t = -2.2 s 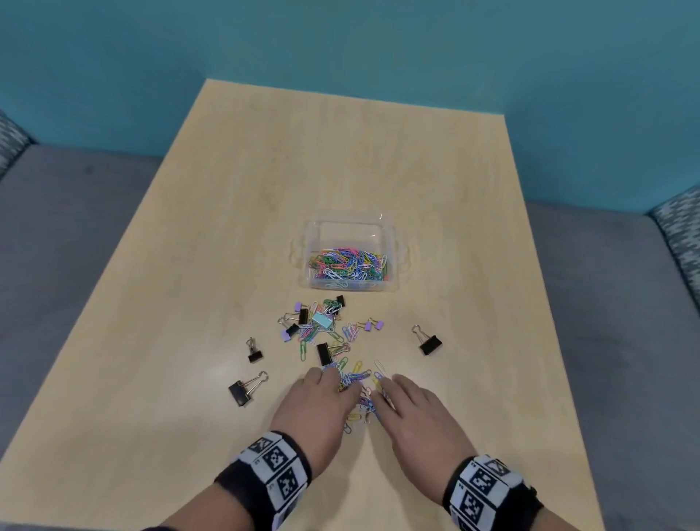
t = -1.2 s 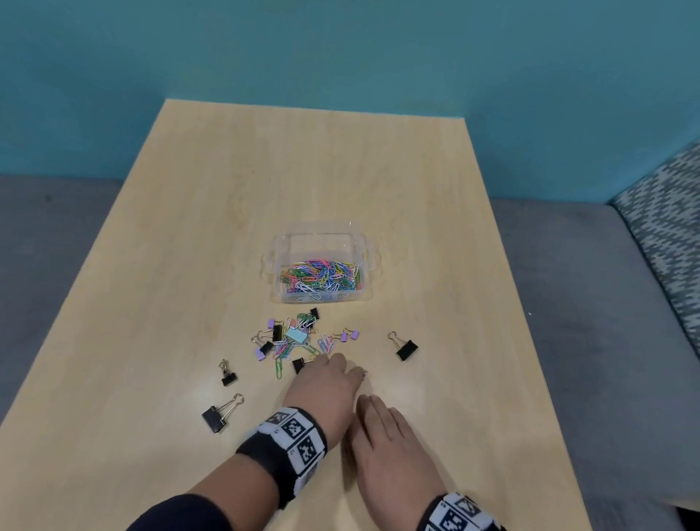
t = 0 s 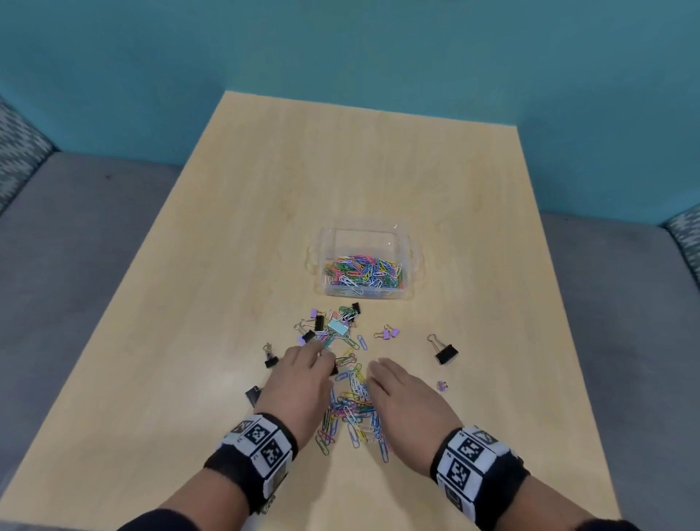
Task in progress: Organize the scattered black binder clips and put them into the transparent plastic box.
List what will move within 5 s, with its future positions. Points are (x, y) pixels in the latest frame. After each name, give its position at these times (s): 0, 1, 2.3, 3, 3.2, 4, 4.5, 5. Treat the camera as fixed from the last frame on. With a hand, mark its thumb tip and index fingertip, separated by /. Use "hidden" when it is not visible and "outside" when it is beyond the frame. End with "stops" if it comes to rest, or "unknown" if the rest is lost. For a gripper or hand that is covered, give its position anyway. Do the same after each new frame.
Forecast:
bunch of colored paper clips: (351, 412) (323, 434) (338, 421) (352, 402) stops
light blue binder clip: (338, 327) (338, 327) (359, 331) hidden hidden (403, 345) (399, 346) (395, 347)
large black binder clip: (334, 369) hidden hidden (270, 369) stops
medium black binder clip: (319, 323) (319, 323) (303, 318) stops
small black binder clip: (308, 336) (311, 334) (289, 331) stops
tiny black binder clip: hidden hidden (352, 315) (352, 315) (354, 320) (365, 340) (341, 318) (341, 318)
left hand: (320, 393)/(328, 372) (311, 389)/(314, 357) (317, 371)/(328, 342) (324, 379)/(333, 353) (336, 343)/(347, 322) (328, 359)/(339, 331) (340, 325)/(346, 314) (335, 337)/(347, 334)
right hand: (395, 422)/(372, 381) (330, 394)/(320, 350) (350, 395)/(340, 354) (379, 388)/(369, 356) (374, 358)/(361, 318) (387, 406)/(376, 364) (386, 392)/(378, 360) (394, 383)/(387, 366)

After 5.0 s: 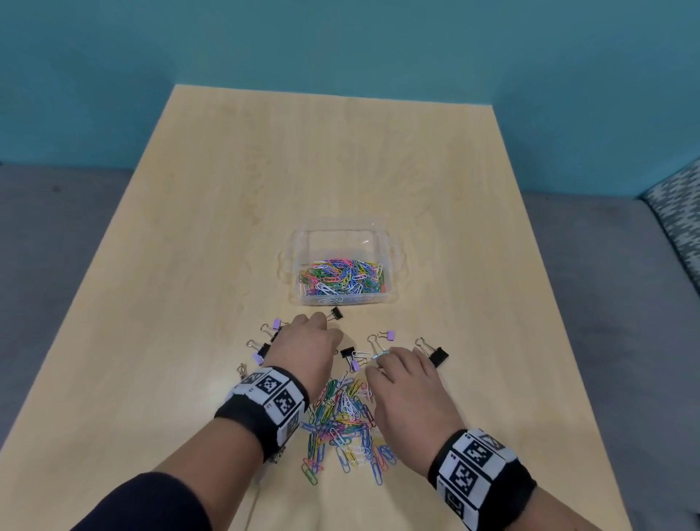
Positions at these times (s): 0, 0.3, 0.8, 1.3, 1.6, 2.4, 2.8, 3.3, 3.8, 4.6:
bunch of colored paper clips: (340, 419) (340, 419) (340, 419) (340, 444) (347, 432) (348, 421) (348, 417) (347, 410) (347, 410) (357, 432)
left hand: (315, 353)/(328, 347) (324, 366)/(346, 350) (306, 365)/(321, 326) (322, 420)/(338, 374) (317, 468)/(310, 408) (324, 431)/(332, 426) (320, 447)/(322, 445) (322, 303)/(324, 302) (305, 318)/(316, 312) (311, 426)/(337, 385)
right hand: (382, 401)/(374, 379) (387, 402)/(371, 367) (393, 417)/(376, 382) (371, 450)/(346, 409) (423, 490)/(412, 433) (382, 453)/(360, 430) (377, 427)/(370, 428) (377, 321)/(378, 313) (390, 323)/(379, 320) (390, 432)/(374, 369)

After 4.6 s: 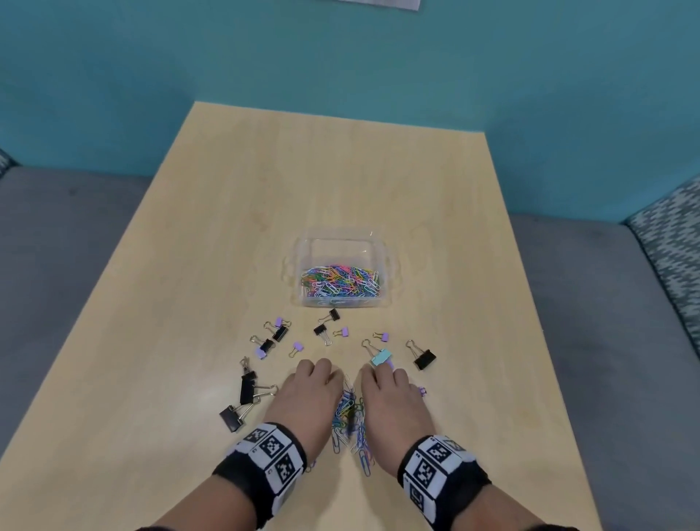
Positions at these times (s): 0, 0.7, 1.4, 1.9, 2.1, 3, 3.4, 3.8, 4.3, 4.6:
left hand: (307, 414)/(332, 379) (333, 435)/(332, 368) (315, 470)/(319, 441) (324, 387)/(325, 393) (318, 324)/(320, 325) (307, 425)/(299, 402) (340, 419)/(342, 367) (327, 469)/(324, 439) (324, 419)/(318, 419) (320, 355)/(324, 357)
right hand: (379, 423)/(367, 365) (353, 438)/(351, 379) (378, 418)/(363, 415) (376, 395)/(367, 397) (377, 336)/(374, 331) (360, 479)/(359, 419) (360, 426)/(345, 387) (369, 425)/(360, 409) (362, 410)/(362, 408) (369, 357)/(367, 361)

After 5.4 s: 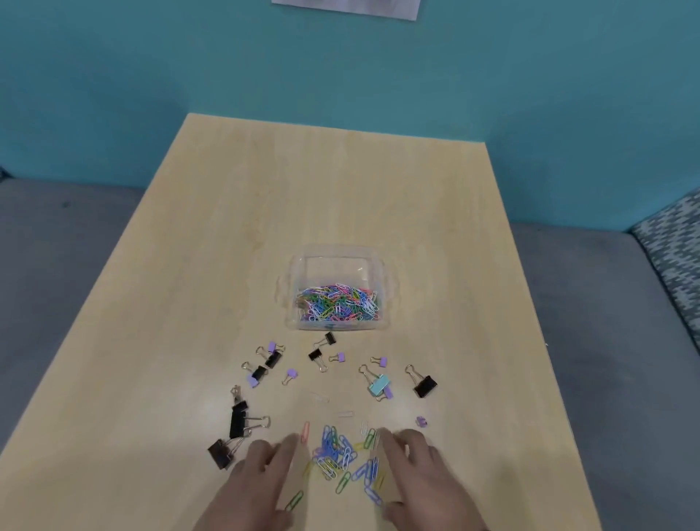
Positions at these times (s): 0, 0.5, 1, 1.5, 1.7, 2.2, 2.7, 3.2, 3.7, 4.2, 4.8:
bunch of colored paper clips: (339, 459) (334, 442) (334, 454) (335, 435) (336, 435) (337, 438) (337, 438) (337, 438) (337, 437) (337, 439) (339, 432)
left hand: (292, 514)/(308, 432) (332, 444)/(337, 388) (336, 477)/(324, 408) (325, 437)/(325, 435) (324, 429)/(321, 431) (320, 408)/(317, 413) (323, 291)/(326, 282) (308, 465)/(287, 460) (324, 454)/(331, 397) (313, 451)/(321, 447) (309, 435)/(323, 422)
right hand: (385, 501)/(374, 425) (347, 450)/(339, 405) (350, 489)/(355, 420) (371, 449)/(351, 439) (372, 440)/(349, 426) (363, 404)/(362, 411) (364, 290)/(366, 281) (375, 469)/(380, 442) (353, 462)/(357, 407) (380, 454)/(354, 432) (371, 439)/(354, 421)

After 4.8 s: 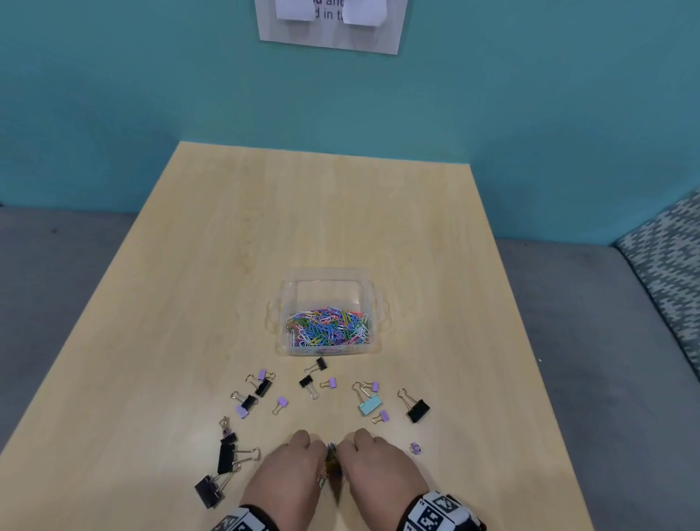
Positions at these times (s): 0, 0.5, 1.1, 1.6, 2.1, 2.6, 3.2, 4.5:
bunch of colored paper clips: (331, 462) (327, 465) (327, 465) (328, 468) (325, 475) (335, 475) (325, 461) (326, 465)
left hand: (300, 467)/(315, 452) (294, 434)/(300, 428) (284, 421)/(298, 401) (313, 477)/(322, 431) (310, 472)/(314, 471) (296, 469)/(316, 444) (298, 343)/(301, 349) (309, 460)/(319, 429)
right hand: (364, 469)/(347, 450) (369, 423)/(365, 420) (376, 407)/(365, 395) (336, 486)/(334, 439) (365, 485)/(342, 472) (367, 508)/(353, 479) (364, 348)/(360, 352) (350, 467)/(345, 451)

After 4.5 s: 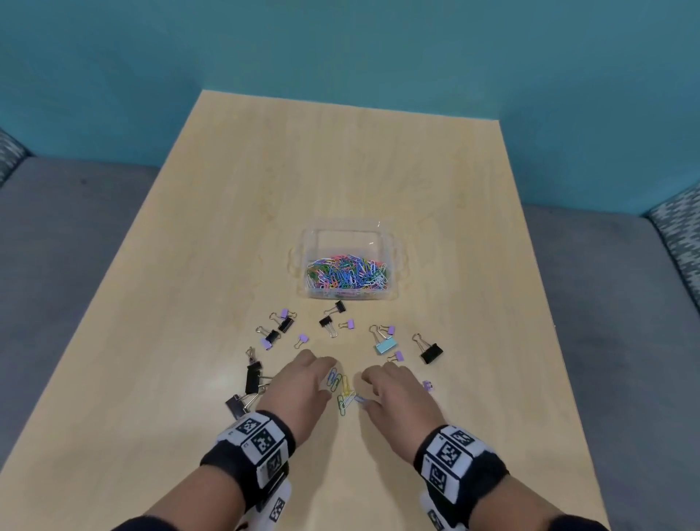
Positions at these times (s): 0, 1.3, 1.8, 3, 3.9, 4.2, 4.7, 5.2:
bunch of colored paper clips: (343, 392) (346, 389) hidden (343, 408) (343, 409) (343, 422) hidden hidden
left hand: (328, 388)/(338, 363) (326, 377)/(335, 375) (329, 422)/(338, 399) (319, 396)/(320, 397) (329, 406)/(338, 404) (313, 436)/(327, 429) (319, 350)/(322, 349) (257, 298)/(261, 297)
right hand: (366, 396)/(361, 382) (369, 388)/(363, 389) (388, 411)/(381, 406) (362, 388)/(361, 380) (364, 409)/(354, 415) (383, 456)/(371, 441) (385, 344)/(379, 337) (433, 310)/(418, 296)

